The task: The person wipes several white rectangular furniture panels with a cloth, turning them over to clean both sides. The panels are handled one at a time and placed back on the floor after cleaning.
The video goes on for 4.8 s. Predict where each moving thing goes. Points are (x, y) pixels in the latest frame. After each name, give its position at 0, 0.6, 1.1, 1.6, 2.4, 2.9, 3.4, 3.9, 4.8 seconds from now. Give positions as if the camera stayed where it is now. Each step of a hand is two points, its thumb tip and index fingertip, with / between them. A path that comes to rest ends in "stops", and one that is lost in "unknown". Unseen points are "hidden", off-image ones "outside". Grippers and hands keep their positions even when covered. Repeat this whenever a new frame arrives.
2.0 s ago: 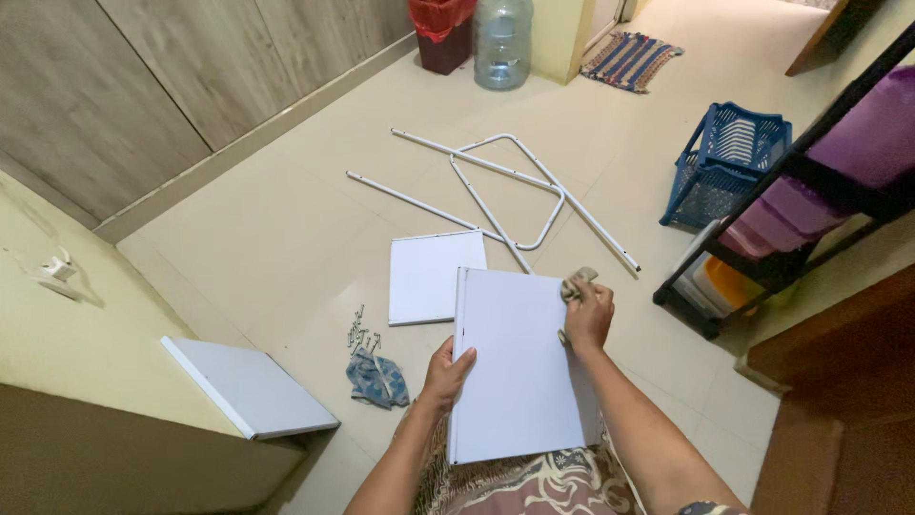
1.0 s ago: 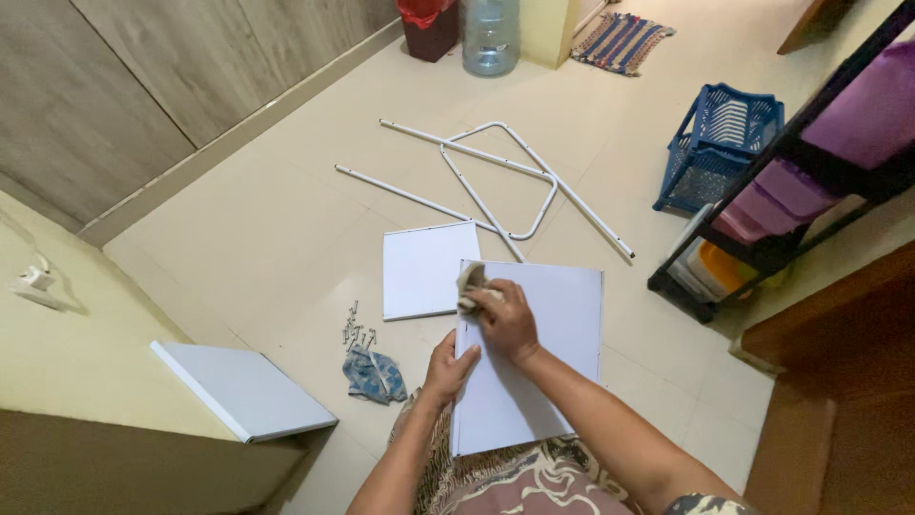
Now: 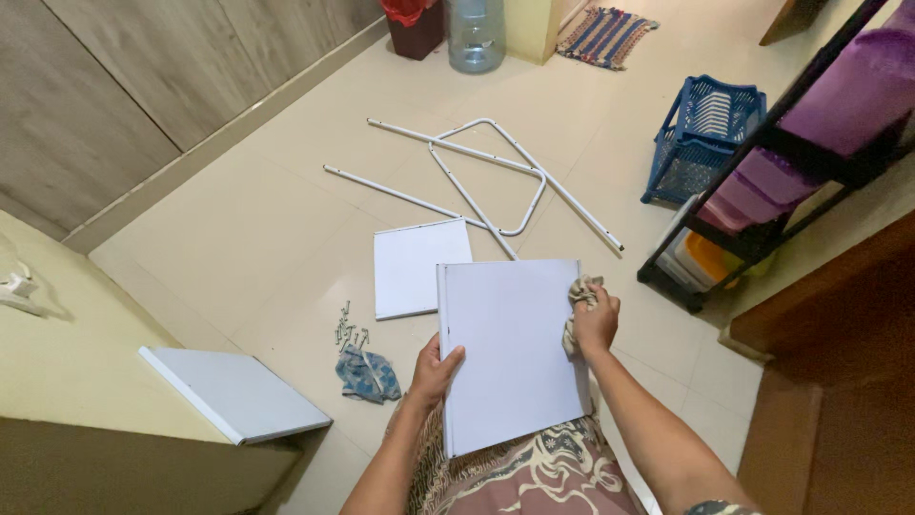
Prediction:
white rectangular panel: (513, 352) (512, 355) (516, 362) (516, 365) (506, 369) (498, 370) stops
beige wiping cloth: (580, 303) (561, 279) (549, 263) (530, 275) (547, 262) (546, 297) (553, 337) (525, 320) (566, 333)
left hand: (464, 346)/(463, 331) (461, 358)/(460, 341) (462, 373)/(454, 347) (460, 328)/(443, 319) (453, 319)/(440, 319) (432, 319)/(426, 319) (428, 316)/(423, 317) (435, 318)/(429, 319) (428, 308)/(424, 313)
right hand: (577, 300)/(583, 284) (565, 269)/(571, 251) (544, 275)/(545, 253) (515, 281)/(517, 266) (544, 262)/(545, 250) (553, 270)/(554, 256) (565, 323)/(571, 313) (532, 295)/(536, 283) (582, 298)/(590, 294)

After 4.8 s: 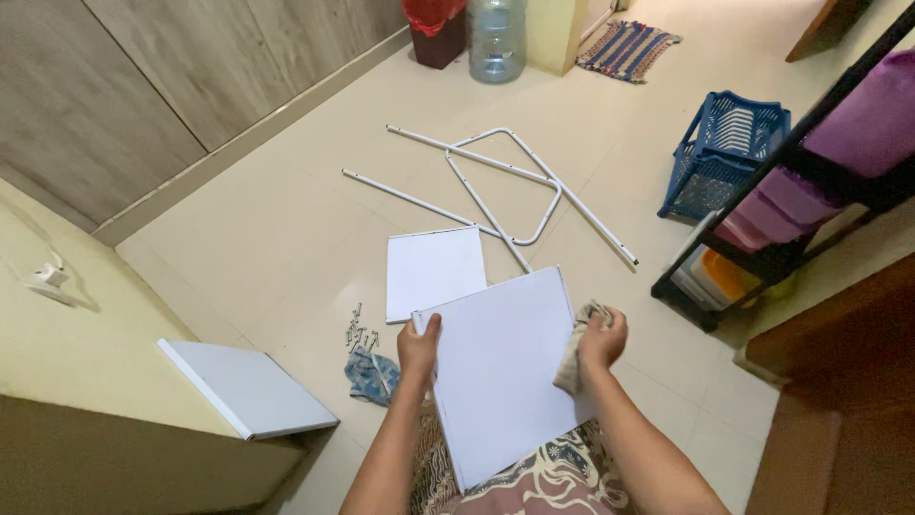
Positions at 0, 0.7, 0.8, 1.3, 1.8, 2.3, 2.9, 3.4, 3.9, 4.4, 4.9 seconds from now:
white rectangular panel: (505, 375) (506, 368) (512, 371) (519, 372) (512, 374) (517, 375) (525, 355) (555, 411) (513, 396) (506, 374) (489, 297)
beige wiping cloth: (576, 348) (548, 330) (565, 328) (460, 363) (574, 365) (481, 355) (645, 290) (536, 380) (547, 426) (539, 344) (411, 291)
left hand: (438, 315)/(433, 320) (415, 307)/(435, 326) (417, 307)/(436, 329) (428, 309)/(448, 325) (423, 306)/(444, 323) (428, 304)/(450, 316) (474, 330)/(470, 334) (501, 411)/(498, 390) (454, 371)/(440, 345) (430, 351)/(423, 329) (376, 304)/(396, 275)
right hand: (594, 313)/(602, 310) (565, 308)/(568, 298) (586, 299)/(591, 292) (463, 355)/(460, 343) (580, 344)/(586, 338) (481, 329)/(481, 323) (671, 269)/(672, 270) (530, 373)/(526, 368) (514, 398)/(518, 393) (534, 312)/(532, 307) (413, 308)/(412, 299)

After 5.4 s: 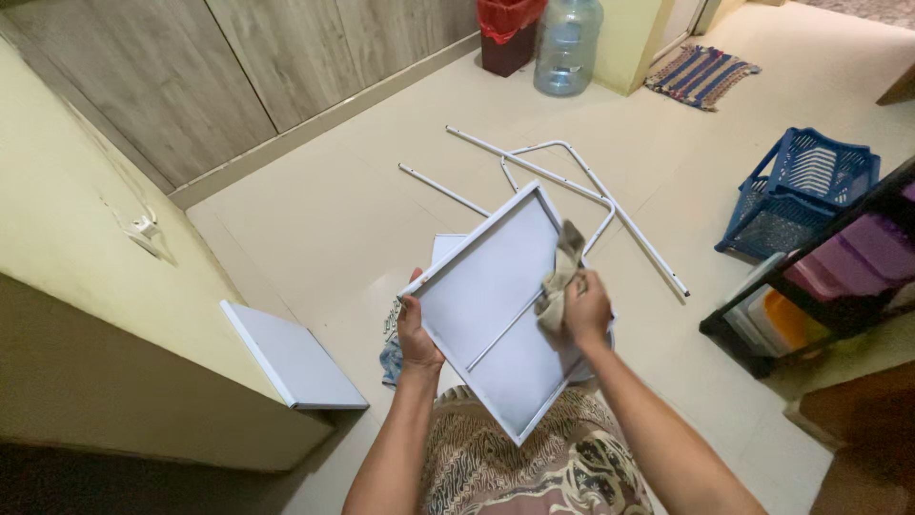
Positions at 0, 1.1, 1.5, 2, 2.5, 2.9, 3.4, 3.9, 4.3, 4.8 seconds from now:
white rectangular panel: (505, 310) (523, 295) (524, 338) (494, 330) (505, 351) (485, 364) (438, 302) (384, 301) (318, 325) (326, 317)
beige wiping cloth: (560, 280) (600, 304) (612, 391) (571, 405) (457, 357) (569, 339) (492, 387) (451, 361) (407, 383) (398, 386)
left hand: (407, 293)/(420, 270) (461, 331)/(472, 300) (488, 375)/(491, 340) (441, 341)/(446, 340) (437, 353)/(453, 356) (414, 357)/(437, 354) (398, 332)/(410, 326) (392, 325)/(377, 326) (335, 328)/(322, 326) (331, 409)/(325, 414)
right hand: (573, 279)/(579, 270) (610, 254)/(576, 278) (593, 322)/(575, 330) (562, 353)/(561, 336) (484, 361)/(480, 350) (564, 318)/(561, 306) (486, 344)/(480, 361) (438, 326)/(428, 343) (382, 341)/(371, 364) (375, 356)/(364, 377)

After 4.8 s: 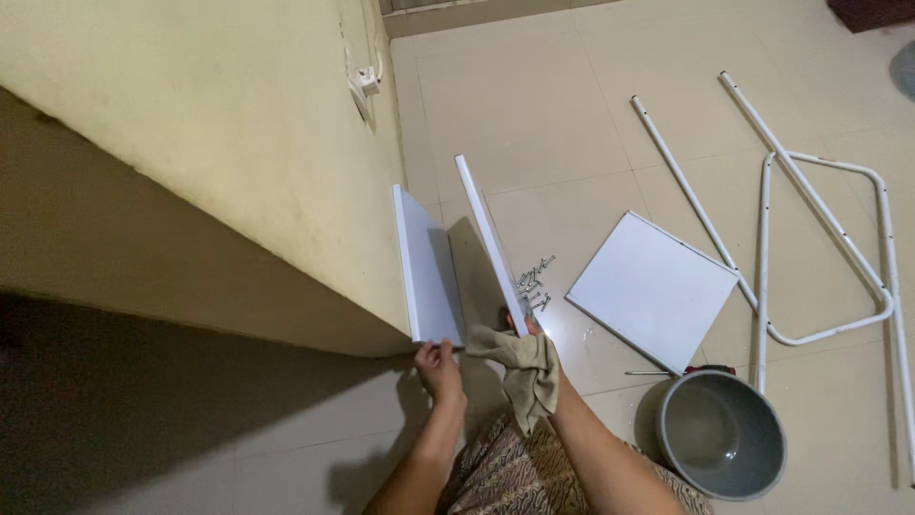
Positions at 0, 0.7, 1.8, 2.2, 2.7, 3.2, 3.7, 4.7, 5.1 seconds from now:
white rectangular panel: (495, 250) (508, 279) (444, 268) (446, 263) (436, 257) (441, 258) (445, 259) (453, 210) (562, 176)
white rectangular panel: (429, 272) (432, 269) (411, 390) (395, 427) (349, 428) (345, 445) (356, 434) (403, 387) (442, 362)
beige wiping cloth: (523, 369) (544, 410) (462, 353) (478, 344) (457, 353) (458, 362) (459, 370) (483, 296) (588, 232)
left hand: (447, 338)/(439, 335) (445, 314)/(444, 314) (408, 464)/(402, 447) (375, 483)/(376, 466) outside/(310, 478) outside/(307, 475) (318, 501)/(323, 459) (354, 448)/(348, 424) (400, 406)/(400, 378)
right hand: (519, 325)/(495, 334) (535, 367)/(511, 369) (448, 323)/(437, 329) (472, 314)/(461, 318) (441, 328)/(429, 331) unknown

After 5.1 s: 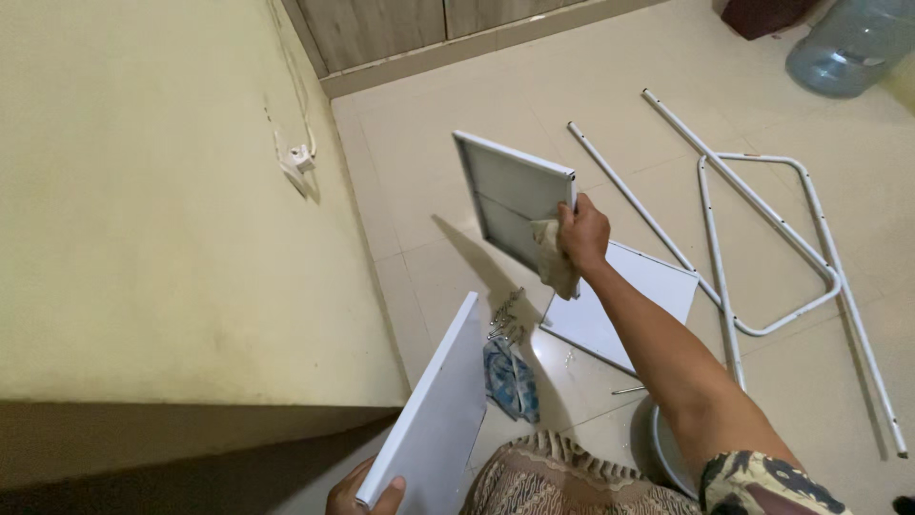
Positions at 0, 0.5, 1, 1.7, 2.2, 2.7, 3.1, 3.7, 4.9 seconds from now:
white rectangular panel: (518, 206) (578, 221) (577, 239) (603, 242) stops
white rectangular panel: (433, 418) (468, 383) (503, 353) (509, 341) (616, 408) outside outside outside outside
beige wiping cloth: (553, 256) (587, 265) (586, 280) (618, 330) (617, 440) (770, 502) outside outside (900, 492)
left hand: (398, 476)/(393, 444) (423, 414)/(422, 395) (431, 360)/(430, 350) (445, 338)/(448, 331) (523, 373)/(534, 360) (670, 458)/(680, 419) (722, 461)/(754, 444) (746, 480)/(775, 462) outside/(787, 466)
right hand: (561, 204)/(567, 206) (589, 244)/(588, 228) (568, 296)/(561, 282) (643, 294)/(643, 291) (661, 409)/(656, 370) (831, 476)/(844, 473) outside/(746, 508) (791, 510)/(795, 502) outside

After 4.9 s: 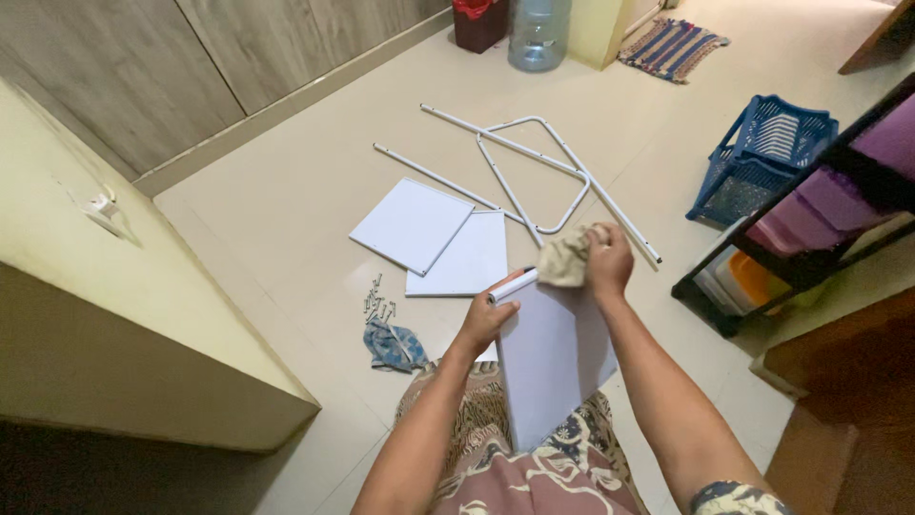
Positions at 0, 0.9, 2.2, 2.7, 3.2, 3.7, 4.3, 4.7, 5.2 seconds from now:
beige wiping cloth: (566, 259) (615, 229) (556, 277) (509, 279) (556, 349) (491, 329) (600, 265) (558, 272) (494, 332)
left hand: (518, 308)/(521, 278) (526, 317)/(540, 288) (486, 287)/(508, 275) (475, 276)/(503, 273) (461, 277)/(492, 275) (461, 277)/(492, 274) (473, 278)/(503, 275) (471, 274)/(501, 273) (468, 266)/(496, 267)
right hand: (584, 236)/(590, 230) (616, 217)/(620, 208) (531, 286)/(542, 282) (499, 300)/(515, 278) (549, 367)/(545, 360) (493, 341)/(490, 328) (578, 274)/(581, 252) (555, 291)/(552, 283) (497, 353)/(497, 334)

